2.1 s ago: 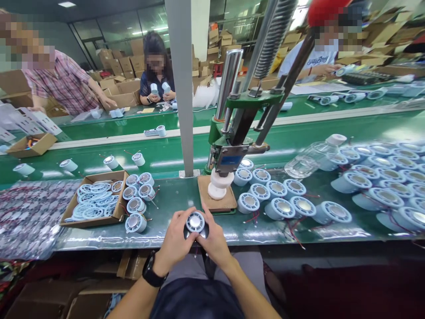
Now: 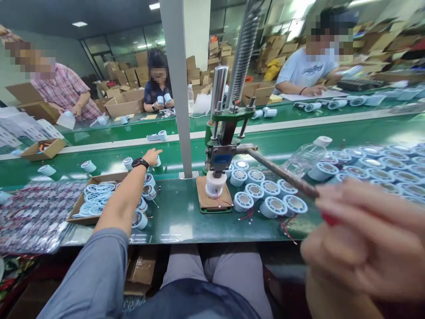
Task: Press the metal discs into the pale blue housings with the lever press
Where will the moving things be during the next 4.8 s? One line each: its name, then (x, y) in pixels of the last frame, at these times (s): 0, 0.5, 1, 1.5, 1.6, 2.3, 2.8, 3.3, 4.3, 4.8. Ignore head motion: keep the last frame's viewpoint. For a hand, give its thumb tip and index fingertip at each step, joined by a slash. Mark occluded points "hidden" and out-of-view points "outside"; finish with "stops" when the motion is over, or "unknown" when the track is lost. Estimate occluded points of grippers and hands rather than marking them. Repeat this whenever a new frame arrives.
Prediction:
press lever with red knob: (299, 184) (268, 88) (273, 73) (273, 73) (273, 73) (273, 73) (273, 73) (273, 73) (273, 86) (317, 160)
pale blue housing with wires: (214, 187) (214, 187) (216, 187) (223, 192) (274, 185) (280, 177) stops
pale blue housing with wires: (156, 160) (168, 179) (184, 205) (184, 205) (184, 205) (184, 205) (187, 215) (187, 219) (215, 184) (214, 187)
pale blue housing with wires: hidden hidden (136, 161) (136, 161) (136, 161) (136, 161) (136, 161) (136, 161) (136, 161) (160, 162)
pale blue slotted ring: hidden hidden hidden (122, 198) (170, 236) (173, 225) (174, 218) (187, 216) hidden hidden
left hand: (158, 160)/(162, 151) (194, 202)/(183, 197) (110, 193)/(105, 198) (130, 203)/(128, 205) (167, 239)/(170, 234) (173, 234)/(171, 210) (175, 225)/(160, 202) (187, 224)/(176, 200) (212, 187)/(208, 170) (169, 157)/(165, 155)
right hand: (335, 219)/(322, 205) (283, 15)/(261, 20) (209, 190)/(228, 174) (218, 192)/(230, 178) (259, 182)/(274, 169) (254, 181)/(253, 175) (186, 223)/(183, 205) (187, 223)/(191, 202) (305, 17)/(273, 33) (355, 129)/(329, 124)

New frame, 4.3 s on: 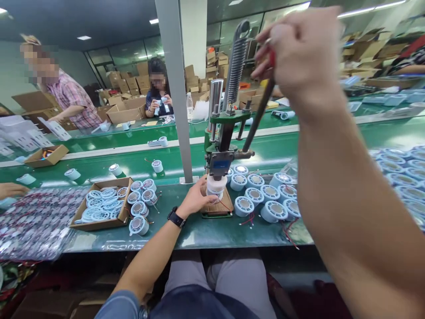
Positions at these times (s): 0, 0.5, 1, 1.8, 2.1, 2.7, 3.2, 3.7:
press lever with red knob: (266, 97) (307, 165) (264, 88) stops
pale blue housing with wires: (215, 189) (214, 191) (214, 191) (283, 233) (325, 220) (319, 215) stops
pale blue housing with wires: (157, 166) (161, 167) (169, 180) (187, 207) (187, 207) (185, 213) (201, 229) (196, 228)
pale blue slotted ring: hidden hidden hidden (112, 191) (130, 195) (169, 227) (173, 217) (195, 226)
left hand: (212, 192)/(208, 175) (169, 162)/(166, 160) (198, 205)/(189, 204) (119, 191)/(113, 197) (136, 202)/(132, 202) (171, 233)/(169, 215) (178, 224)/(175, 204) (190, 235)/(200, 205)
right hand: (289, 41)/(263, 52) (335, 138)/(314, 134) (255, 103)/(268, 69) (269, 229)/(283, 219) (317, 215)/(325, 205) (182, 217)/(179, 213) (197, 231)/(199, 218) (193, 231)/(198, 213)

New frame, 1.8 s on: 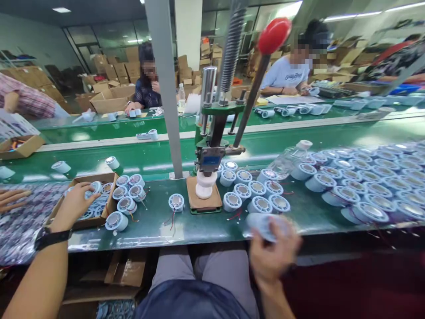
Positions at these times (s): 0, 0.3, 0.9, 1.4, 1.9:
pale blue housing with wires: (268, 227) (304, 212) (301, 209) stops
pale blue housing with wires: (176, 203) (176, 203) (174, 209) (190, 224) (185, 223)
pale blue slotted ring: (95, 187) (114, 191) (157, 223) (162, 213) (184, 222)
left hand: (102, 188)/(96, 193) (121, 199)/(117, 199) (159, 229)/(157, 211) (167, 221)/(164, 200) (178, 231)/(189, 200)
right hand: (254, 223)/(268, 214) (298, 208)/(305, 199) (171, 213)/(168, 209) (186, 227)/(187, 213) (182, 226)/(187, 209)

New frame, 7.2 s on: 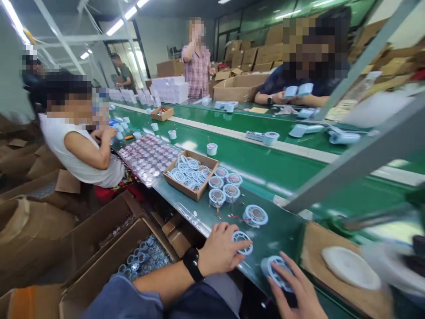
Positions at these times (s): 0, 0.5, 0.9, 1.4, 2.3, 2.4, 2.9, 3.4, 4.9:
pale blue housing with wires: (270, 244) (271, 266) (273, 266) (270, 261) (291, 265) (293, 264) (299, 243) (348, 253) (368, 269)
pale blue slotted ring: (242, 242) (282, 266) (285, 268) (283, 265) hidden hidden hidden hidden hidden
left hand: (243, 256)/(249, 241) (277, 278)/(287, 239) (277, 275)/(296, 243) (279, 275)/(285, 249) (305, 288)/(321, 261) (304, 291)/(322, 264) (316, 267)/(324, 240) (381, 281)/(384, 254) (190, 164)/(188, 167)

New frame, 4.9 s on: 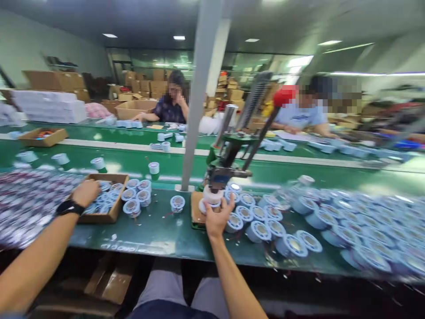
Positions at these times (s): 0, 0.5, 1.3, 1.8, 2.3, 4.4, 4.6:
press lever with red knob: (272, 120) (272, 120) (272, 120) (272, 120) (272, 120) (270, 126) (256, 124)
pale blue housing with wires: (212, 205) (260, 178) (258, 191) stops
pale blue housing with wires: (177, 204) (177, 204) (177, 204) (187, 225) (188, 222) (212, 198) (212, 198)
pale blue housing with wires: (154, 167) (154, 167) (154, 167) (154, 167) (154, 167) hidden (176, 168)
pale blue slotted ring: hidden (109, 176) (163, 226) (167, 220) (185, 226) hidden hidden
left hand: (102, 188)/(100, 191) (115, 177)/(111, 179) (164, 238)/(169, 216) (167, 227)/(167, 210) (186, 234)/(183, 209) unknown
right hand: (207, 199)/(230, 193) (253, 177)/(258, 174) (182, 208)/(181, 196) (179, 234)/(183, 217) (182, 232)/(190, 217) (286, 86)/(278, 88) (272, 83)/(265, 85)

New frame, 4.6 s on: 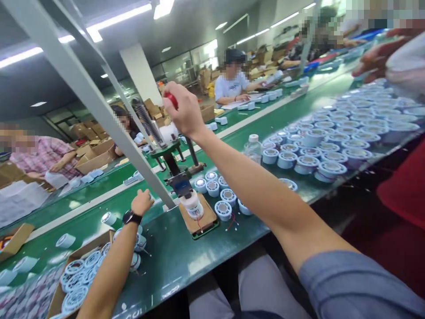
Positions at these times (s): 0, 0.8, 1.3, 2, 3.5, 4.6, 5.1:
press lever with red knob: (183, 128) (184, 124) (184, 124) (184, 124) (184, 124) hidden (191, 133)
pale blue housing with wires: (193, 207) (195, 211) (242, 231) (231, 180) stops
pale blue housing with wires: (150, 200) (163, 235) (163, 235) (161, 236) (186, 254) (170, 219) (183, 210)
pale blue slotted ring: hidden hidden (88, 258) (162, 277) (192, 252) hidden hidden
left hand: (155, 204)/(152, 203) (92, 254)/(92, 256) (85, 255)/(88, 254) (165, 282)/(163, 259) (196, 261)/(177, 235) (190, 217)/(180, 207) (204, 212)/(195, 199)
right hand: (165, 99)/(164, 101) (185, 211)/(204, 189) (235, 237)/(234, 224) (169, 243)/(164, 227) (196, 262)/(189, 238) unknown

